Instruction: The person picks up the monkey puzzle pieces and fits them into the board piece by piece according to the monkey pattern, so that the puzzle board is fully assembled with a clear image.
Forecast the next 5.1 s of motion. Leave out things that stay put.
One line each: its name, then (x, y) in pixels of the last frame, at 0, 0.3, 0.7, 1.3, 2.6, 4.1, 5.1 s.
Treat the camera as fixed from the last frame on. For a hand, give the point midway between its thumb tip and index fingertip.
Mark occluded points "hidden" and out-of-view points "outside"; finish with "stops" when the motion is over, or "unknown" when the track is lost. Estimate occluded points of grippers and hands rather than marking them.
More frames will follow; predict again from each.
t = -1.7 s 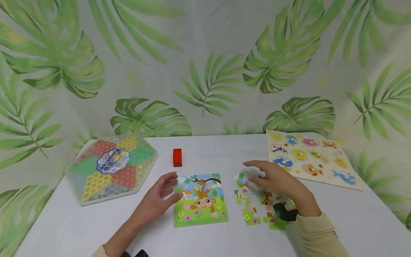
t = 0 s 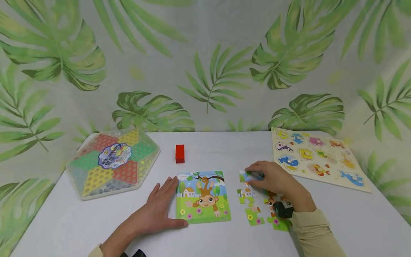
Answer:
puzzle piece with cloud and tree: (247, 176) (246, 176) (243, 174) (223, 168) (185, 180) stops
right hand: (249, 176) (249, 176) (246, 174) (227, 168) (193, 182) (216, 176) (253, 171)

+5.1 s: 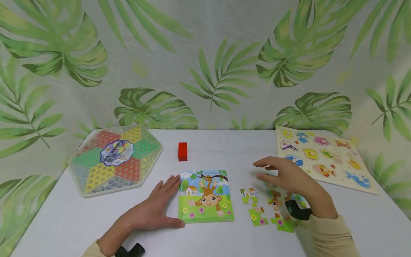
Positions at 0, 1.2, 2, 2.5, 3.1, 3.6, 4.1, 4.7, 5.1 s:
puzzle piece with monkey tail on branch: (270, 180) (270, 180) (270, 179) (269, 177) (259, 172) (246, 171) (226, 169) (206, 180) (202, 181)
right hand: (258, 171) (274, 177) (272, 179) (271, 178) (262, 173) (249, 171) (230, 170) (212, 178) (209, 180)

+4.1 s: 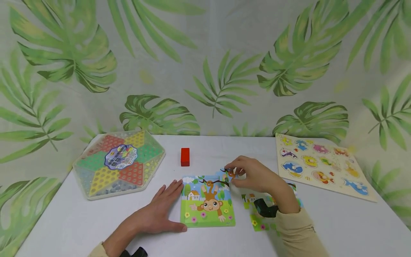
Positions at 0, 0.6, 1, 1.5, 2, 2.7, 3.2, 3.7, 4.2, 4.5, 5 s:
puzzle piece with monkey tail on branch: (227, 173) (208, 184) (204, 185) (203, 186) (202, 185) (203, 185) stops
right hand: (231, 174) (214, 183) (211, 184) (210, 185) (208, 184) (208, 184) (217, 176) (237, 178) (252, 178) (261, 178) (270, 180)

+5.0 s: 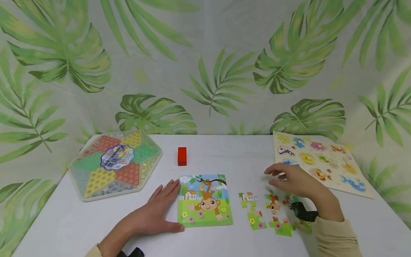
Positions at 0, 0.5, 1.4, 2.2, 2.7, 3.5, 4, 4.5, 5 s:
right hand: (268, 178) (278, 181) (286, 184) (285, 185) (285, 185) (284, 185) (284, 185) (283, 185) (281, 185)

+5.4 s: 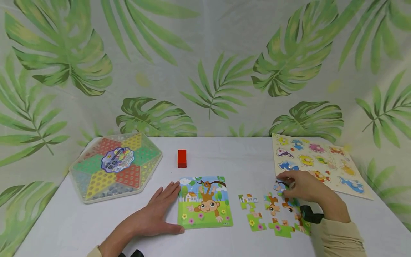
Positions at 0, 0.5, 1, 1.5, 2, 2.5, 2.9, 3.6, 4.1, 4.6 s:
puzzle piece with branch and sky: (281, 186) (278, 182) (260, 169) (247, 171) (237, 175) (223, 181) (219, 185) stops
right hand: (280, 186) (277, 180) (260, 168) (248, 169) (239, 173) (225, 180) (220, 183) (217, 186) (215, 187) (216, 184)

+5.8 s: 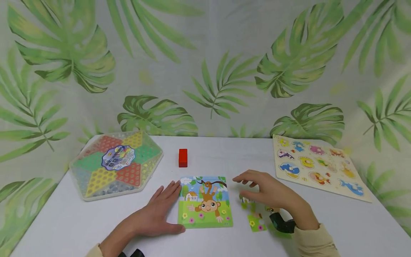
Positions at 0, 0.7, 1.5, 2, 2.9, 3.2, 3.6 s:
right hand: (239, 186) (246, 192) (249, 197) (248, 198) (246, 196) stops

